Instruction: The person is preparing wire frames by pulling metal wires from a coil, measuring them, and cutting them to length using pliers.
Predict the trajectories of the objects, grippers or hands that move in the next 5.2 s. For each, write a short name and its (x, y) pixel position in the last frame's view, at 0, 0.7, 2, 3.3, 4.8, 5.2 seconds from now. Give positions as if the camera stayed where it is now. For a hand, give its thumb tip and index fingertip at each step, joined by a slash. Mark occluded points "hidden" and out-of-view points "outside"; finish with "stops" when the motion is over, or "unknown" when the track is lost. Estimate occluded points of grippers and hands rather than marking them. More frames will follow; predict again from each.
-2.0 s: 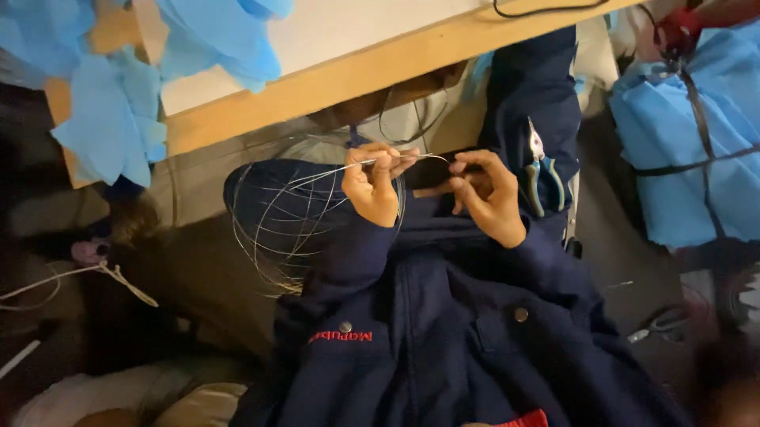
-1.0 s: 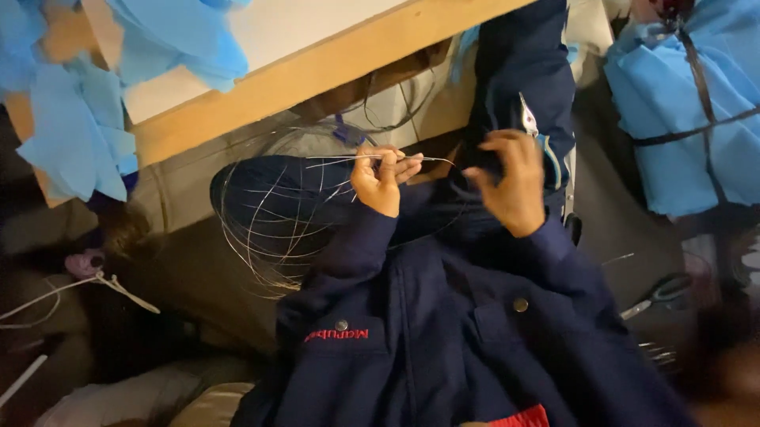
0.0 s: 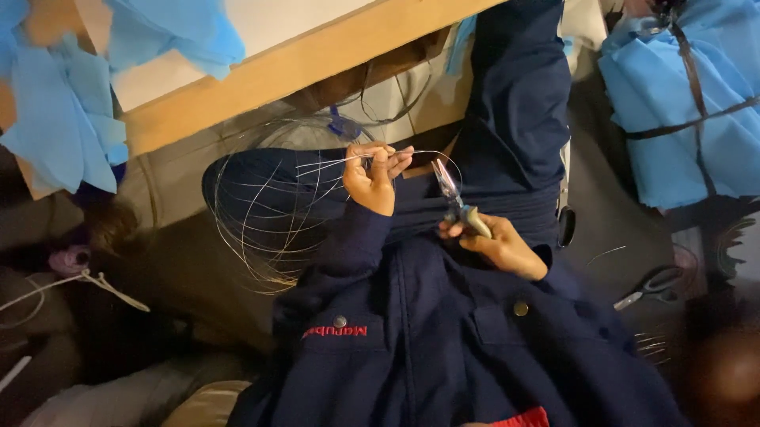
needle-nose pliers with blue-grey handles: (458, 208) (442, 178) stops
bunch of cut wire lengths: (359, 158) (364, 161) (364, 176) (362, 185) stops
left hand: (379, 146)/(383, 150) (384, 153)/(386, 155) (379, 163)/(379, 167) (381, 172)/(383, 177) stops
right hand: (453, 241)/(446, 228) (436, 217)/(431, 204) (426, 210)/(429, 205) (430, 213)/(431, 212) (426, 215)/(431, 174) (413, 208)/(423, 208)

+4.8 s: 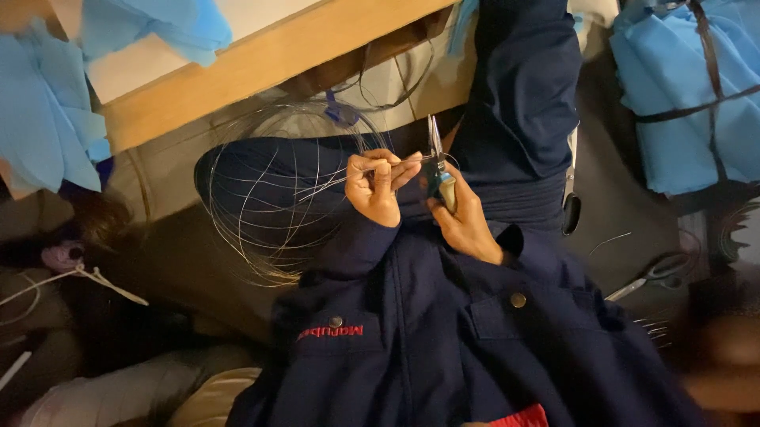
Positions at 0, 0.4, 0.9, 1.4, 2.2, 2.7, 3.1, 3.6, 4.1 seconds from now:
bunch of cut wire lengths: (363, 173) (365, 173) (368, 173) (368, 164) (394, 197) (409, 158) (370, 159) (373, 166) (374, 167)
left hand: (380, 160)/(380, 163) (382, 161)/(383, 164) (384, 161)/(386, 166) (391, 147)/(395, 155) (423, 161)/(428, 177) (423, 139)/(420, 149) (393, 145)/(390, 153) (393, 150)/(395, 156) (392, 152)/(391, 158)
right hand: (426, 205)/(431, 162) (413, 198)/(423, 198) (418, 192)/(433, 206) (425, 183)/(438, 199) (432, 179)/(448, 199) (432, 192)/(440, 195) (427, 196)/(427, 187) (434, 204)/(443, 186) (437, 210)/(439, 202)

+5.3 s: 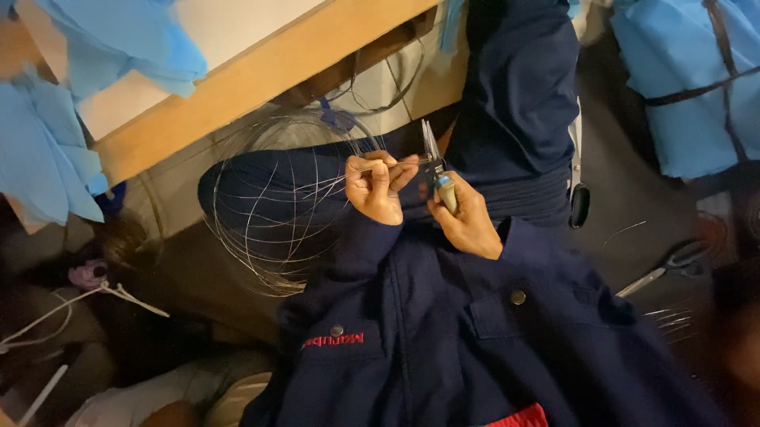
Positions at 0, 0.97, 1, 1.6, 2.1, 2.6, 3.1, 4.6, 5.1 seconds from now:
needle-nose pliers with blue-grey handles: (438, 173) (436, 171) (436, 171) (438, 159) (473, 178) (517, 219) (545, 117) (519, 119) (519, 119)
bunch of cut wire lengths: (362, 173) (364, 173) (364, 173) (372, 184) (371, 146) (382, 147) (386, 145) (432, 142) (389, 36)
left hand: (375, 161)/(375, 165) (377, 161)/(376, 164) (377, 161)/(377, 164) (399, 152)/(407, 164) (394, 136)/(394, 145) (402, 141)/(403, 146) (406, 141)/(407, 146) (445, 155)/(450, 155) (396, 142)/(419, 138)
right hand: (429, 205)/(435, 203) (410, 195)/(419, 195) (411, 196)/(421, 196) (429, 174)/(437, 179) (473, 211)/(476, 195) (550, 249)/(530, 250) (528, 148)/(544, 141) (431, 121)/(427, 120) unknown

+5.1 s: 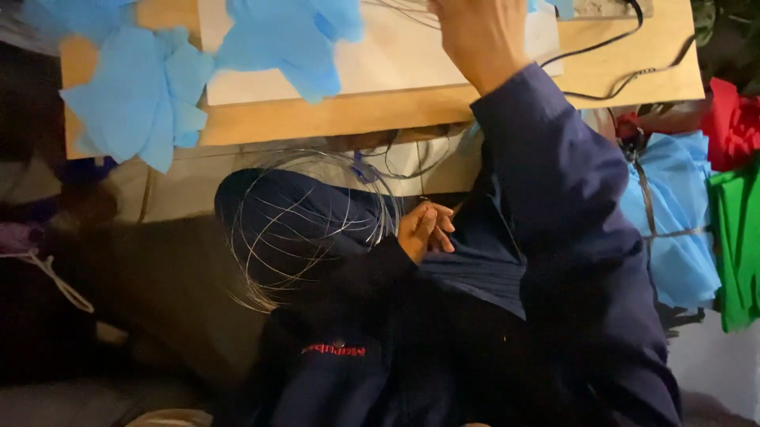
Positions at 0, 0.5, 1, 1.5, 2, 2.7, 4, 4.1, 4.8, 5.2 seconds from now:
coil of thin silver wire: (311, 225) (311, 225) (311, 225) (311, 225) (311, 225) (311, 225) (313, 238) (311, 237) (336, 233) (333, 228)
bunch of cut wire lengths: (452, 136) (447, 33) hidden hidden hidden hidden hidden hidden hidden hidden
straight measuring wire: hidden hidden (459, 194) (460, 198) (465, 198) (457, 197) (502, 170) (503, 170) (577, 192) (508, 180)
left hand: (431, 211)/(446, 214) (427, 209)/(435, 226) (449, 246)/(444, 248) (449, 254)/(445, 253) (448, 247)/(441, 250) (448, 245)/(440, 245) (449, 204)/(445, 213) (442, 201)/(442, 212) (488, 241)/(475, 249) (495, 202)/(496, 189)

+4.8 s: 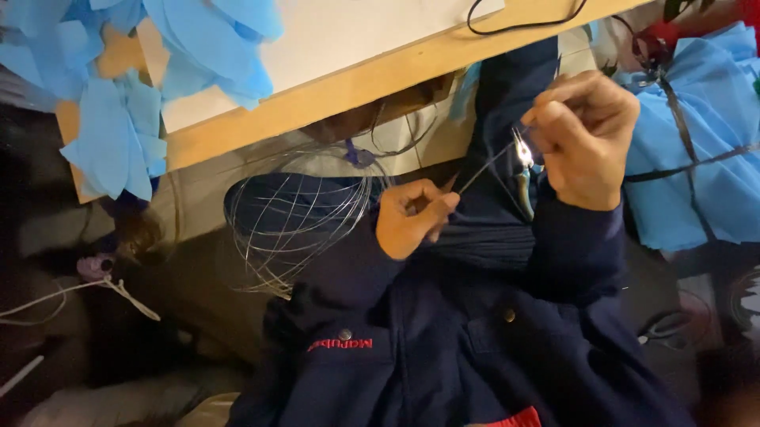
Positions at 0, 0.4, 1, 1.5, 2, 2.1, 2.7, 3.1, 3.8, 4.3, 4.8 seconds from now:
straight measuring wire: (522, 133) (472, 134) (412, 159) (409, 167) (407, 168) (407, 167) (371, 152) (336, 146) (339, 170) (354, 175) (249, 177)
left hand: (449, 201)/(438, 211) (462, 159)/(461, 145) (407, 161)/(403, 152) (409, 165)/(404, 157) (409, 165)/(403, 161) (408, 165)/(402, 162) (369, 137)/(366, 144) (324, 132)/(318, 141) (318, 156)/(316, 170) (381, 174)/(381, 178) (272, 164)/(280, 170)
right hand: (543, 109)/(546, 102) (470, 127)/(472, 123) (417, 174)/(413, 167) (403, 181)/(403, 176) (403, 184)/(403, 179) (402, 183)/(404, 178) (383, 189)/(383, 173) (374, 199)/(376, 188) (403, 191)/(396, 188) (400, 189)/(394, 185) (368, 218)/(363, 192)

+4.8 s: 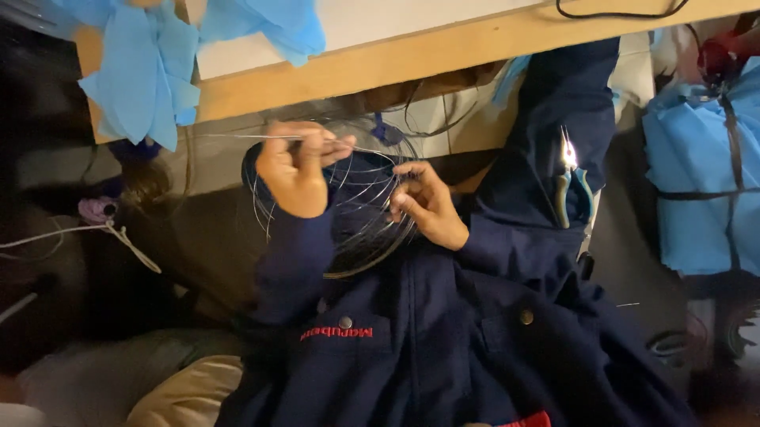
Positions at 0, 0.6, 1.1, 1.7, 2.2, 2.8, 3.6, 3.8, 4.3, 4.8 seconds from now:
needle-nose pliers with blue-grey handles: (572, 172) (572, 172) (572, 172) (580, 165) (559, 186) (464, 204) (455, 189) (455, 190) (458, 190) (455, 196)
coil of thin silver wire: (337, 199) (347, 198) (346, 198) (347, 197) (343, 192) (342, 194) (348, 194) stops
straight measuring wire: (285, 138) (388, 154) (408, 156) (408, 179) (394, 174) (382, 178) (384, 187) (383, 185) (388, 188) (390, 190)
left hand: (312, 127)/(317, 134) (397, 142)/(403, 145) (420, 151)/(422, 155) (419, 174)/(425, 179) (405, 172)/(408, 173) (392, 170)/(391, 170) (396, 176)/(397, 177) (393, 176)/(395, 177) (398, 178)/(398, 180) (398, 180)/(398, 183)
right hand: (397, 198)/(395, 169) (505, 180)/(487, 155) (501, 185)/(488, 179) (549, 183)/(580, 191) (534, 212)/(547, 208) (468, 238)/(458, 220) (442, 218)/(444, 206) (444, 217)/(446, 211) (442, 211)/(447, 204) (435, 211)/(446, 222)

